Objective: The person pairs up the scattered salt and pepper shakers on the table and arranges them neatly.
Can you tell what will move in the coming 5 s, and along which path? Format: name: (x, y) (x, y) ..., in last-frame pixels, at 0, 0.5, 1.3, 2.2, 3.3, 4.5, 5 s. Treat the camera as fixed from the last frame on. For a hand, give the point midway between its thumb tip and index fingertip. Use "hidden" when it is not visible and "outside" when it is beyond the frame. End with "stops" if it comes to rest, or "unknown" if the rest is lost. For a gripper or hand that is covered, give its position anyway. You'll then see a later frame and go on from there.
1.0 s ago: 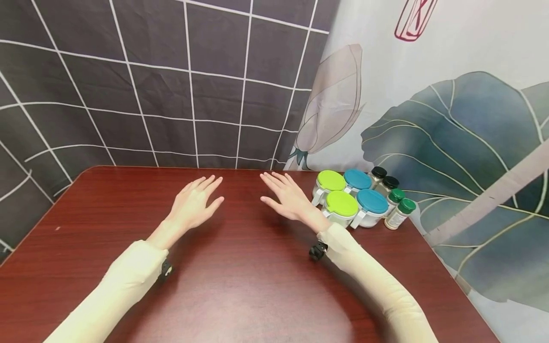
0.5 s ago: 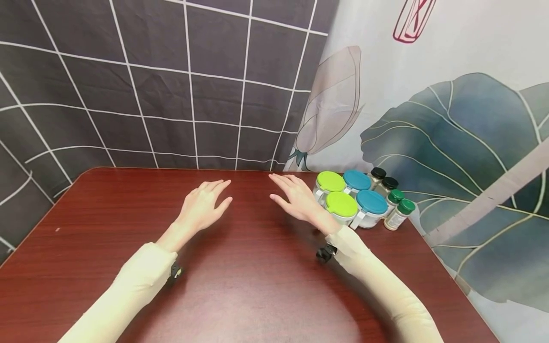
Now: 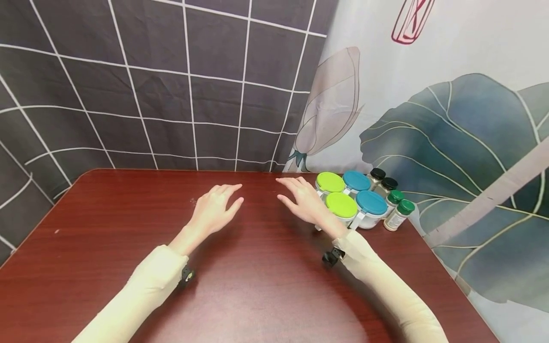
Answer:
left hand: (245, 193) (253, 194) (270, 196) (284, 196) (308, 197) (326, 196) (331, 198)
right hand: (280, 188) (291, 189) (308, 188) (322, 192) (342, 192) (366, 191) (375, 193)

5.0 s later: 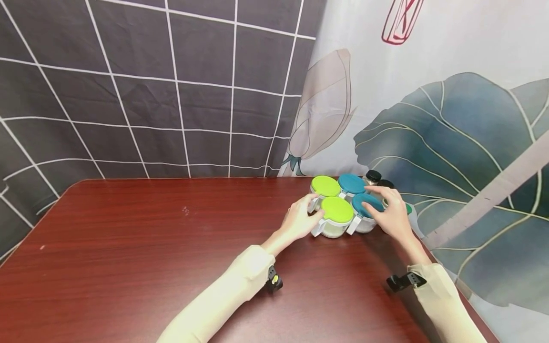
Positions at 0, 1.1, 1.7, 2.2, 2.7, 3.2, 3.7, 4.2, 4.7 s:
glass shaker with dark green cap: (407, 211) (407, 211) (407, 211) (407, 211) (407, 211) (401, 219) (401, 219) (399, 219) (393, 221)
left hand: (326, 202) (331, 211) (330, 213) (329, 214) (328, 216) (325, 215) (322, 215) (320, 217) (317, 217)
right hand: (370, 196) (395, 194) (404, 198) (408, 203) (407, 208) (407, 210) (407, 211) (405, 211) (401, 211)

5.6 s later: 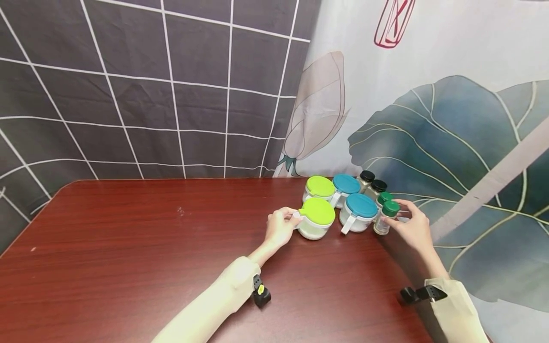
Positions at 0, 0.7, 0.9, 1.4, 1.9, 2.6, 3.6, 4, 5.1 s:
seasoning jar with lime green lid: (316, 218) (306, 217) (303, 219) (296, 219) (287, 220) (274, 221) (253, 221) (244, 221) (230, 214)
glass shaker with dark green cap: (386, 217) (382, 219) (382, 220) (378, 222) (370, 224) (352, 223) (319, 221) (307, 220) (281, 214)
left hand: (305, 216) (293, 216) (290, 216) (283, 218) (272, 219) (259, 222) (238, 223) (229, 224) (214, 219)
right hand: (394, 209) (389, 209) (388, 209) (383, 212) (376, 213) (357, 213) (323, 213) (312, 213) (283, 207)

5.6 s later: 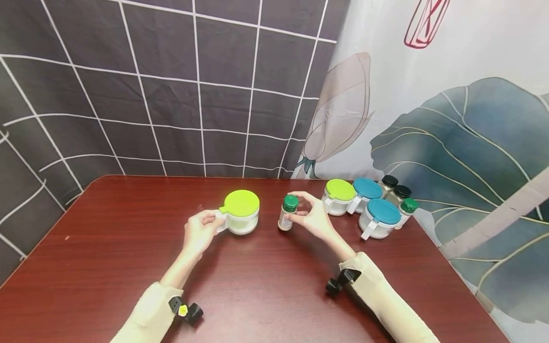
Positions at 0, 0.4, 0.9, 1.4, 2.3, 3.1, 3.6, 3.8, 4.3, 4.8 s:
seasoning jar with lime green lid: (241, 212) (237, 207) (229, 204) (223, 203) (208, 197) (200, 194) (194, 192) (193, 192) (190, 193) (189, 194)
glass shaker with dark green cap: (287, 212) (281, 210) (272, 209) (262, 207) (245, 200) (236, 195) (228, 194) (225, 193) (220, 193) (216, 194)
left hand: (225, 216) (221, 212) (214, 210) (206, 208) (192, 203) (184, 201) (178, 199) stops
right hand: (291, 205) (284, 203) (275, 201) (264, 199) (248, 192) (237, 188) (228, 186) (226, 186) (221, 187) (216, 187)

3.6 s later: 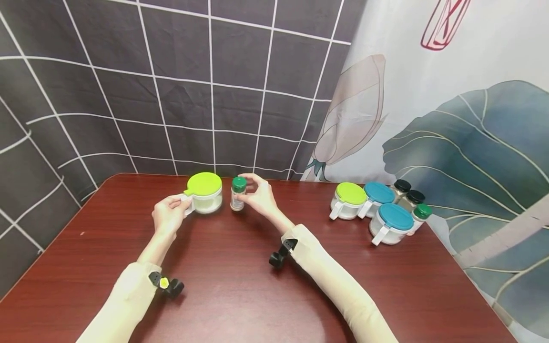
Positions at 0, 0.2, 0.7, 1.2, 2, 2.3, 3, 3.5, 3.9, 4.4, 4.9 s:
seasoning jar with lime green lid: (204, 192) (204, 192) (201, 193) (200, 194) (200, 197) (200, 197) (198, 195) (193, 194) stops
glass shaker with dark green cap: (238, 194) (235, 194) (230, 193) (226, 194) (224, 197) (224, 196) (221, 195) (216, 194) stops
left hand: (189, 199) (189, 198) (187, 200) (186, 200) (187, 202) (186, 202) (182, 201) (177, 199) stops
right hand: (239, 187) (237, 187) (231, 187) (226, 188) (225, 191) (225, 192) (222, 192) (216, 191) stops

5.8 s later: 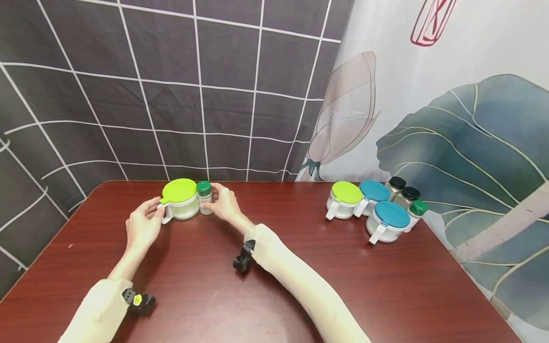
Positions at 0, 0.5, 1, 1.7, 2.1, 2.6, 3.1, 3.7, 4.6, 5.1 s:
left hand: (160, 202) (160, 198) (170, 197) (196, 199) (210, 202) (224, 204) (238, 206) (262, 217) (285, 220) (298, 217)
right hand: (206, 195) (209, 194) (215, 195) (226, 195) (236, 197) (251, 195) (261, 193) (281, 198) (313, 200) (331, 199)

